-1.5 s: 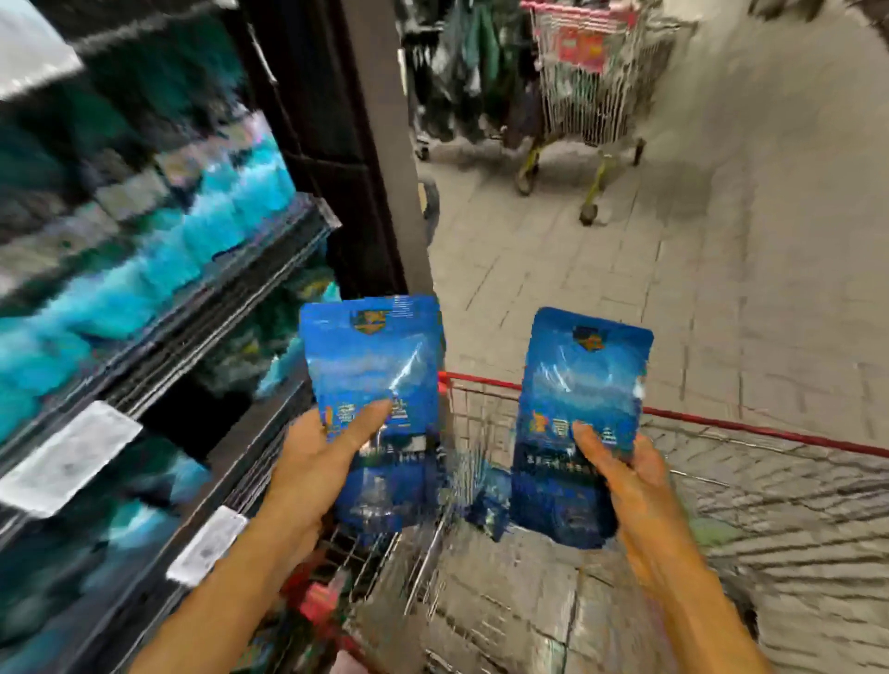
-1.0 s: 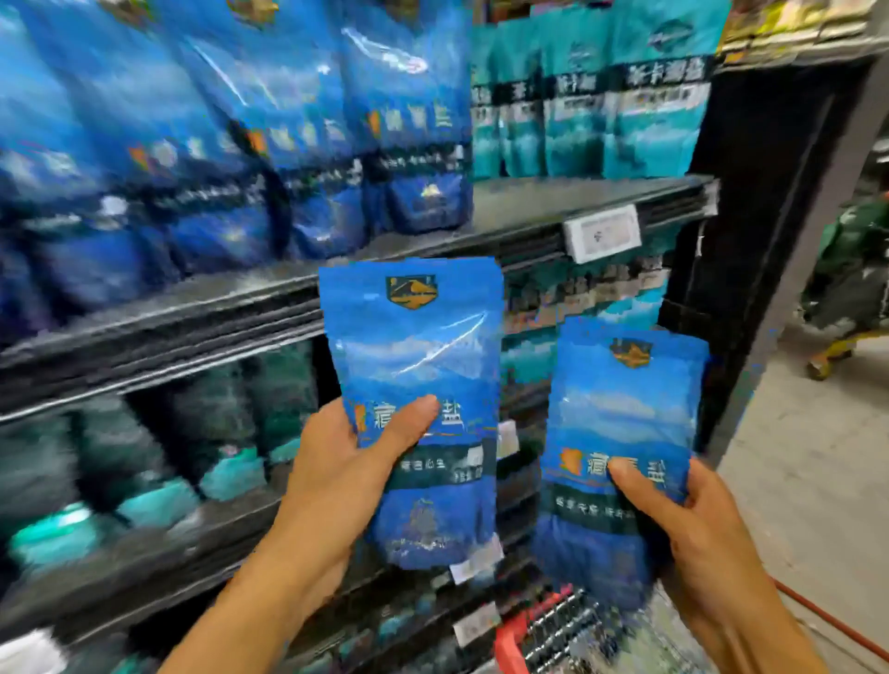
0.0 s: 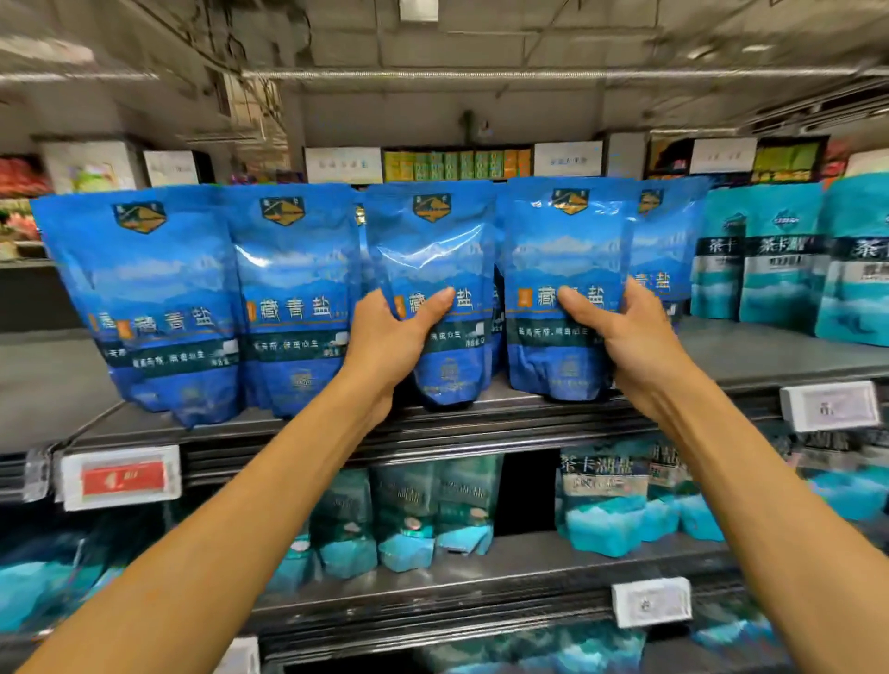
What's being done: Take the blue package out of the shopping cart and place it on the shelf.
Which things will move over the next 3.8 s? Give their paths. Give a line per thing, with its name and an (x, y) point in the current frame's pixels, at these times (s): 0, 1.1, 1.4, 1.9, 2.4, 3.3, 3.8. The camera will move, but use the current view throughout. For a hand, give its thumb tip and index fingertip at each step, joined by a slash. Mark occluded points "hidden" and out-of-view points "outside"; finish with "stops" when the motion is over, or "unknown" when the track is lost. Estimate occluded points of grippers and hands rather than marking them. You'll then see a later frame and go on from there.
blue salt pouch: (433, 289) (414, 292) (414, 292) (413, 293) (422, 289) stops
blue salt pouch: (567, 286) (521, 287) (518, 287) (517, 288) (564, 265) (622, 280) (612, 277)
left hand: (450, 297)/(442, 301) (440, 358)/(349, 257) (439, 354)/(347, 277) (436, 339)/(367, 296) (531, 394)/(528, 309) (595, 367)/(586, 325) (603, 358)/(587, 322)
right hand: (558, 294)/(563, 281) (517, 329)/(549, 316) (520, 326)/(555, 311) (521, 320)/(531, 309) (563, 295)/(557, 293) (615, 316)/(621, 300) (604, 313)/(625, 305)

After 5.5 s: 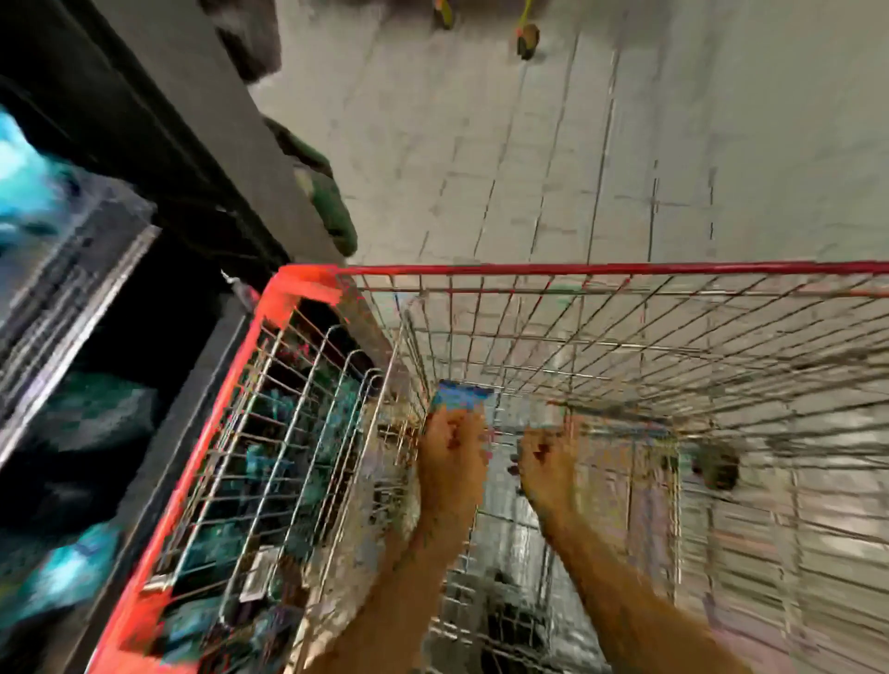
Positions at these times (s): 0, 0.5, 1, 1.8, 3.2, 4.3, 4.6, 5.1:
blue salt pouch: (461, 407) (456, 418) (454, 425) (597, 497) hidden hidden hidden hidden

